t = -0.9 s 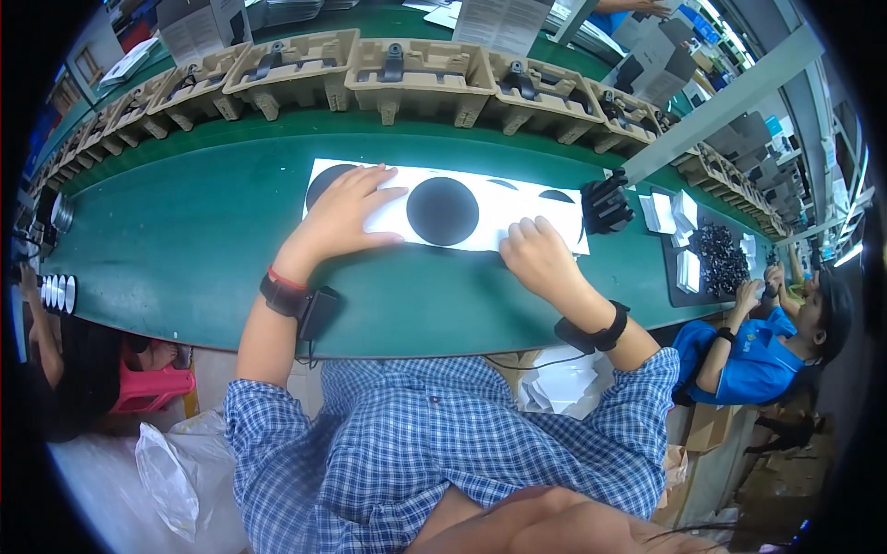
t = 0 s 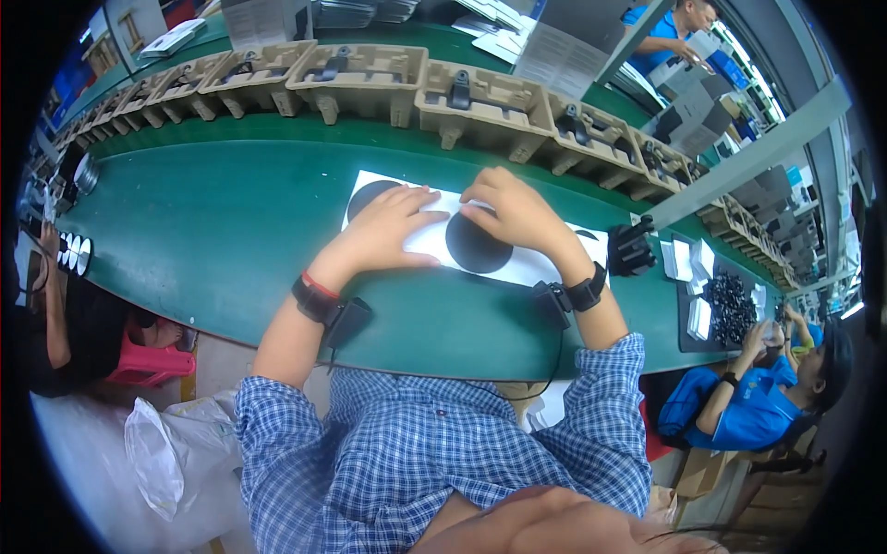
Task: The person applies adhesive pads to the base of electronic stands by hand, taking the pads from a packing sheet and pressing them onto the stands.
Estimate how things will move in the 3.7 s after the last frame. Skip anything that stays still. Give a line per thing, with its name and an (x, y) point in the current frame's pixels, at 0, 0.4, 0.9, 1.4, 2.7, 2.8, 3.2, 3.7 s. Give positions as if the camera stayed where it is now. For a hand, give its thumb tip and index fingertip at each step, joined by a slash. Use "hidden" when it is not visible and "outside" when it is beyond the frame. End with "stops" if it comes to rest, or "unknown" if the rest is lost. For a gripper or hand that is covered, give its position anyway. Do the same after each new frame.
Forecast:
black stand with round base: (631, 249) (631, 249) (621, 245) (437, 264) (445, 126) (512, 95) (547, 108) (554, 108)
left hand: (432, 262)/(443, 215) (423, 262)/(434, 215) (412, 254)/(422, 216) (367, 179)/(418, 219) (350, 191)/(373, 164) (347, 185)/(367, 164) (334, 179)/(359, 170) (322, 175)/(343, 181)
right hand: (470, 212)/(472, 205) (470, 219)/(478, 198) (636, 206)/(649, 213) (524, 269)/(513, 221) (475, 102)/(484, 138) (526, 77)/(537, 112) (555, 96)/(571, 125) (557, 95)/(573, 114)

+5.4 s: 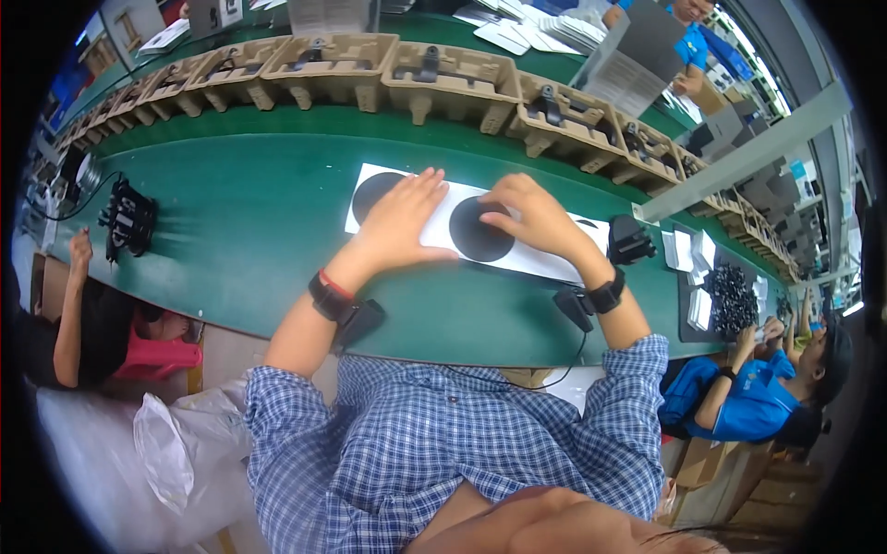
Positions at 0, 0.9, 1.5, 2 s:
round black adhesive pad: (481, 230) (501, 299) (497, 307) (513, 295)
right hand: (489, 220)/(488, 205) (517, 264)/(513, 228) (489, 303)/(478, 282) (541, 298)/(556, 282)

